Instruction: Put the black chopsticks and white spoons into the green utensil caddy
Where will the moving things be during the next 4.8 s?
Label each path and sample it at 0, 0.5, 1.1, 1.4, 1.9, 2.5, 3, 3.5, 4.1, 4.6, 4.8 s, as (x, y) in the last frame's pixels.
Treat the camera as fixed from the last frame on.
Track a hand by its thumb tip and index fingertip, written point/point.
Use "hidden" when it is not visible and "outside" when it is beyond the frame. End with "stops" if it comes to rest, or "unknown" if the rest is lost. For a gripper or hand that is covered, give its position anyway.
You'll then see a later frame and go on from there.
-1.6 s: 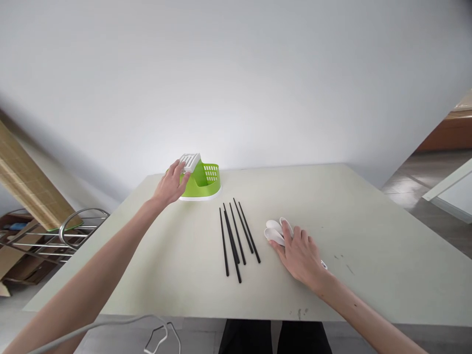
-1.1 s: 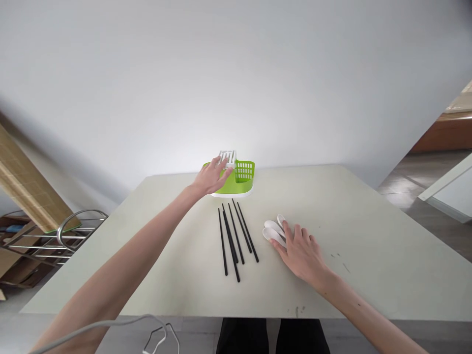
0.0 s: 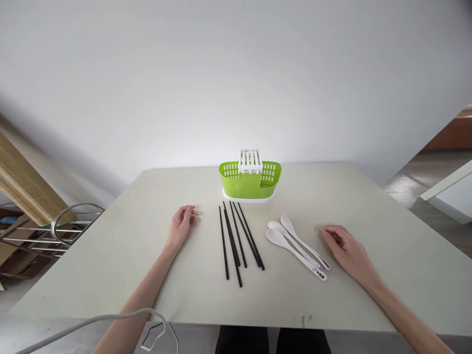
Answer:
green utensil caddy: (250, 181) (250, 181) (250, 181) (250, 181) (252, 182) (260, 183) (264, 185) stops
left hand: (192, 207)/(196, 209) (199, 212)/(201, 214) (200, 212)/(203, 215) (199, 213)/(203, 215) (200, 211)/(203, 214) (197, 213)/(200, 215) (198, 213)/(201, 214) (199, 214)/(202, 216) (217, 225)/(213, 221) (226, 229)/(219, 221) (226, 229)/(220, 221)
right hand: (323, 232)/(320, 235) (324, 234)/(321, 236) (312, 218)/(309, 219) (289, 205)/(285, 196) (269, 201)/(265, 188) (279, 205)/(273, 189) (284, 208)/(280, 192) (302, 213)/(310, 195) (310, 213)/(310, 202) stops

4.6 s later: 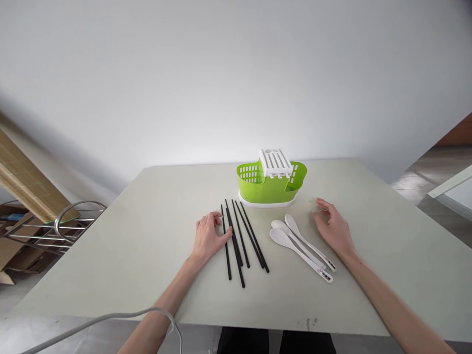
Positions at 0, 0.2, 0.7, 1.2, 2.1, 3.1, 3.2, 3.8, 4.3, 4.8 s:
pair of black chopsticks: (230, 245) (230, 245) (222, 246) (174, 230) (224, 229) (232, 234) (232, 235) (239, 235) (194, 160) (235, 152)
left hand: (229, 228)/(222, 219) (228, 228)/(222, 219) (220, 228)/(218, 220) (184, 226)/(184, 230) (214, 216)/(216, 213) (214, 218)/(216, 213) (214, 219)/(216, 214) (221, 216)/(223, 216) (172, 147)/(174, 150) (230, 133)/(226, 137)
right hand: (316, 213)/(316, 201) (316, 214)/(316, 201) (316, 215)/(315, 202) (316, 215)/(315, 203) (246, 253)/(235, 246) (264, 259)/(253, 271) (266, 260)/(257, 276) (277, 260)/(270, 279) (359, 243)/(344, 241) (341, 251)/(332, 249)

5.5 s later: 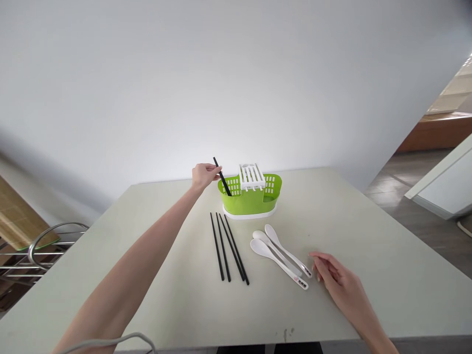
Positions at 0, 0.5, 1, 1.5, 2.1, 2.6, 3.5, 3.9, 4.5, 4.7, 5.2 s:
pair of black chopsticks: (220, 247) (220, 247) (220, 247) (181, 244) (203, 225) (224, 243) (221, 248) (224, 249) stops
left hand: (224, 168)/(219, 171) (213, 166)/(214, 174) (221, 228)/(210, 226) (201, 236)/(202, 238) (206, 212)/(206, 213) (216, 228)/(218, 230) (210, 234)/(211, 237) (215, 237)/(213, 244) (211, 234)/(220, 238) (212, 234)/(217, 244) (211, 232)/(216, 235)
right hand: (316, 260)/(311, 257) (316, 260)/(311, 260) (316, 261)/(311, 258) (316, 261)/(312, 258) (299, 261)/(293, 258) (247, 273)/(241, 261) (244, 283)/(242, 273) (250, 279)/(246, 277) (254, 277)/(248, 269) (254, 277)/(248, 270) (253, 274)/(252, 262)

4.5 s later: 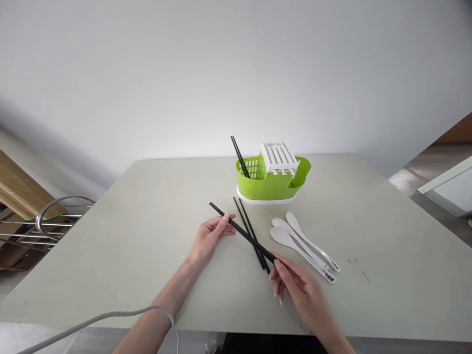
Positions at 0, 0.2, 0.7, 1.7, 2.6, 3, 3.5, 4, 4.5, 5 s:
pair of black chopsticks: (243, 232) (243, 233) (246, 232) (227, 143) (241, 157) stops
pair of black chopsticks: (251, 234) (251, 234) (251, 234) (251, 234) (251, 234) (251, 234) (251, 234) (250, 232) (217, 219) (230, 227)
left hand: (228, 217)/(235, 221) (229, 217)/(232, 228) (228, 215)/(232, 219) (226, 129)/(220, 138) (245, 154)/(239, 159) (242, 152)/(235, 161) (227, 161)/(225, 171) (247, 222)/(236, 224) (225, 213)/(225, 216) (218, 209)/(218, 209)
right hand: (278, 265)/(266, 255) (279, 265)/(266, 256) (278, 263)/(271, 249) (276, 266)/(265, 257) (275, 267)/(263, 267) stops

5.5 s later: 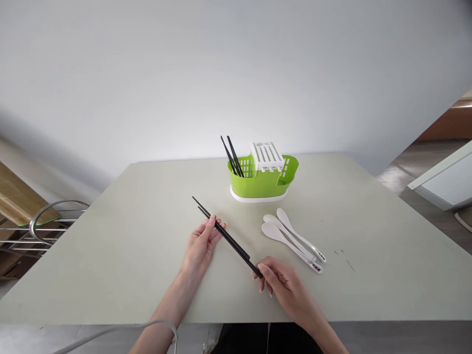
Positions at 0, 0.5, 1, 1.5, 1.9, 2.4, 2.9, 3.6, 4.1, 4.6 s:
pair of black chopsticks: (225, 234) (228, 239) (231, 241) (235, 242) (235, 239) (231, 237) (228, 233) (203, 136) (224, 152) (227, 157)
left hand: (216, 218)/(216, 218) (219, 219)/(219, 221) (224, 222)/(226, 226) (233, 228)/(234, 236) (232, 227)/(233, 233) (211, 213)/(217, 215) (212, 206)/(213, 212) (192, 115)/(187, 124) (226, 142)/(220, 146) (234, 152)/(225, 157)
right hand: (261, 266)/(256, 282) (252, 288)/(251, 282) (250, 291)/(254, 287) (250, 288)/(255, 289) (255, 275)/(264, 292) (257, 269)/(264, 288) (257, 271)/(261, 288) (257, 273)/(257, 288) stops

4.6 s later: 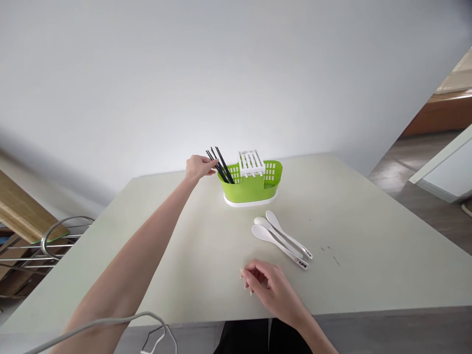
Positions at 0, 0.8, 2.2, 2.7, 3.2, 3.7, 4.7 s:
white spoon: (286, 235) (286, 235) (298, 227) (301, 221) (300, 211) (293, 202) (216, 173)
left hand: (223, 163)/(215, 167) (203, 194)/(207, 203) (204, 197)/(208, 207) (204, 198)/(208, 207) (204, 197)/(208, 207) (204, 197)/(208, 207) (204, 201)/(208, 211)
right hand: (244, 271)/(246, 286) (245, 268)/(249, 282) (280, 209)/(281, 206) (287, 202)/(291, 198) (292, 196)/(298, 193) (295, 180)/(301, 182) (207, 166)/(212, 171)

